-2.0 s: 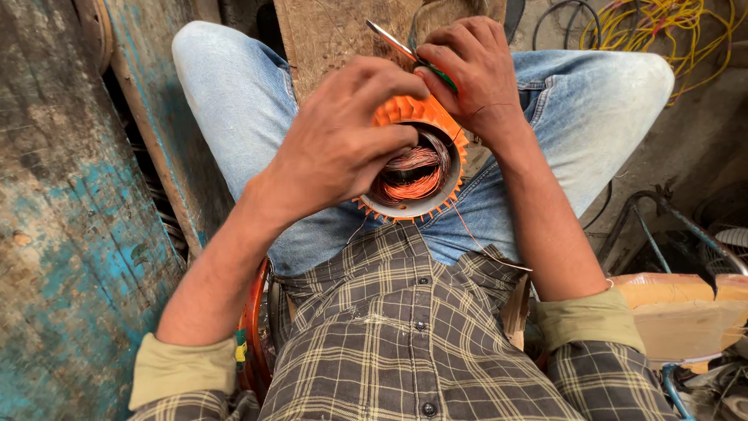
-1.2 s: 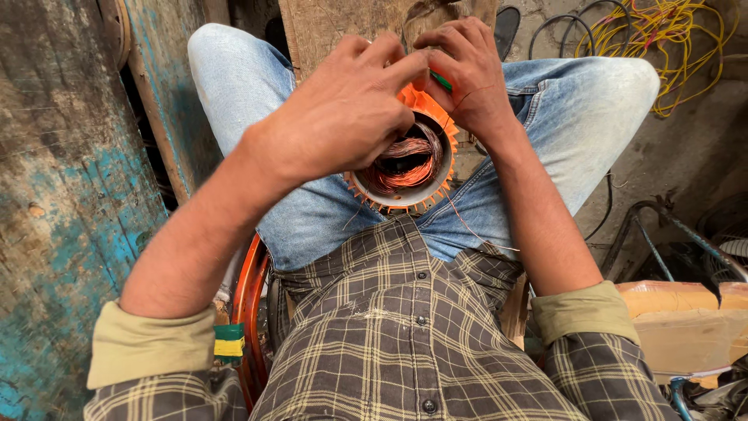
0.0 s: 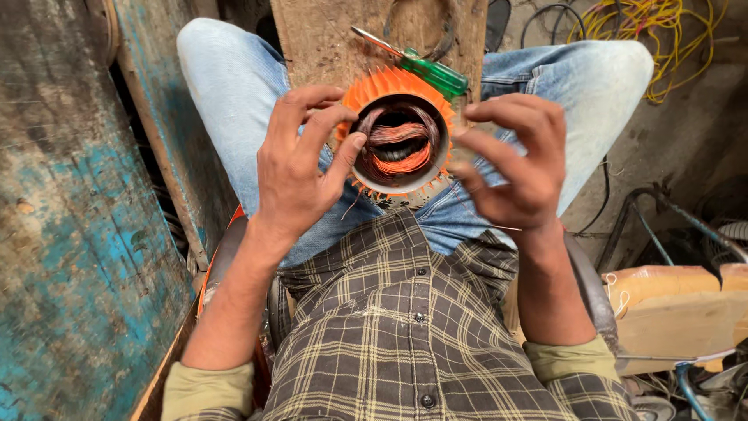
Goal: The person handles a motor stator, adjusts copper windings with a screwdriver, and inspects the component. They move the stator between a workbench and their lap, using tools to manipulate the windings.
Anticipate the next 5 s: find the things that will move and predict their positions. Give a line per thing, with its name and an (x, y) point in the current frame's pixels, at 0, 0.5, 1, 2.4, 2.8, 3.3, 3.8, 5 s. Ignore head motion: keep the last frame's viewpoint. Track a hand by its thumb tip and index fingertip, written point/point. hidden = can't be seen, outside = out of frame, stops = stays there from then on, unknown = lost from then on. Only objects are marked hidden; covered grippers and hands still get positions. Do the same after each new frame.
left hand: (362, 134)/(348, 113) (375, 135)/(355, 82) (375, 131)/(364, 53) (377, 159)/(357, 81) (379, 161)/(360, 79) (377, 161)/(359, 83) (381, 176)/(340, 74) (385, 165)/(393, 87)
right hand: (447, 159)/(459, 130) (393, 161)/(401, 126) (383, 187)/(399, 125) (382, 186)/(398, 124) (382, 185)/(396, 124) (382, 185)/(398, 123) (425, 179)/(488, 92) (411, 162)/(419, 120)

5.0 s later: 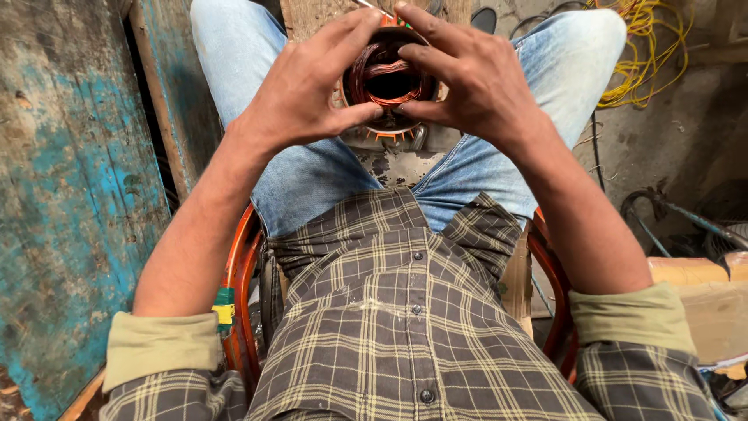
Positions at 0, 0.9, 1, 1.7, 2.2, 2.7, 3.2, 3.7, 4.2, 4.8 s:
left hand: (377, 109)/(381, 10) (370, 152)/(370, 116) (367, 148)/(367, 118) (361, 146)/(365, 118) (356, 143)/(355, 119) (359, 141)/(361, 99) (359, 143)/(358, 121) (358, 136)/(359, 121) (359, 137)/(362, 125) (358, 140)/(359, 119)
right hand: (401, 102)/(408, 52) (464, 119)/(465, 109) (424, 151)/(433, 153) (363, 174)/(392, 177) (352, 184)/(380, 185) (332, 184)/(346, 174) (331, 187)/(343, 170) (431, 98)/(401, 121) (553, 34)/(493, 20) (410, 100)/(414, 61)

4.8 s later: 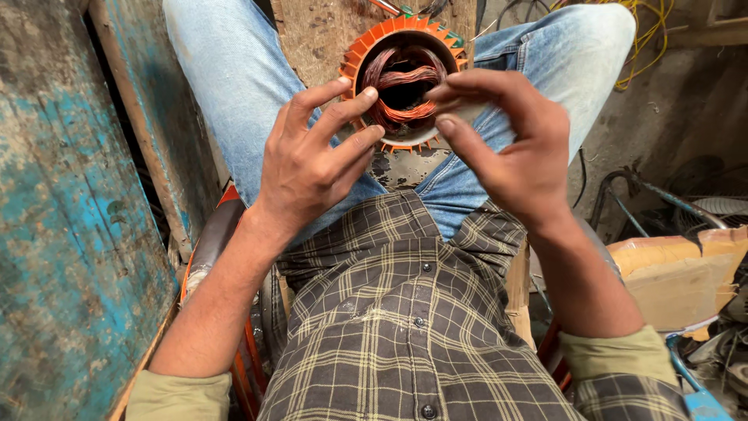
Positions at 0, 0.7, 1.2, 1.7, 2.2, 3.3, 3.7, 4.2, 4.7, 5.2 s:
orange finned motor stator with copper windings: (404, 81) (407, 82) (402, 84) (397, 83) (405, 87) (411, 87) (401, 92) (403, 99) (399, 94) (405, 95)
left hand: (372, 153)/(375, 131) (373, 150)/(377, 132) (370, 143)/(383, 122) (361, 139)/(378, 126) (365, 144)/(370, 125) (406, 89)/(397, 69) (392, 67)/(370, 59) (404, 107)/(397, 74) (391, 78)/(390, 67) (402, 69)/(389, 68)
right hand: (441, 117)/(448, 76) (413, 122)/(394, 14) (396, 126)/(396, 20) (398, 113)/(401, 13) (470, 123)/(498, 50) (485, 95)/(512, 47) (499, 79)/(511, 71) (489, 70)/(490, 38) (460, 66)/(469, 53) (457, 95)/(464, 96)

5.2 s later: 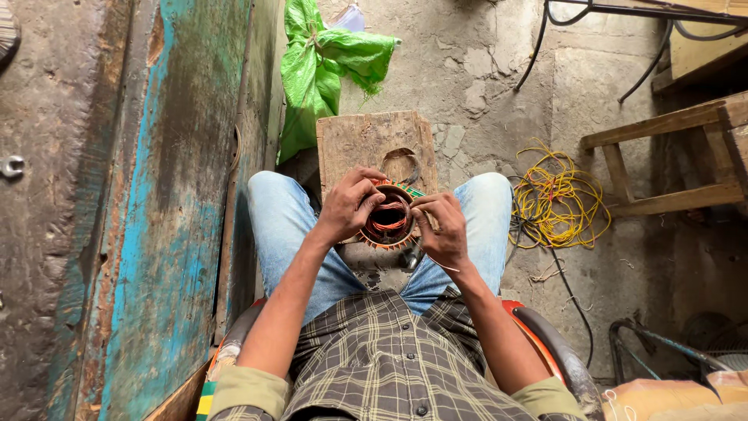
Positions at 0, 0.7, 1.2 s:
left hand: (381, 197)/(375, 197) (374, 182)/(370, 184) (354, 186)/(350, 170)
right hand: (412, 210)/(416, 211) (492, 198)/(484, 202) (423, 209)/(425, 173)

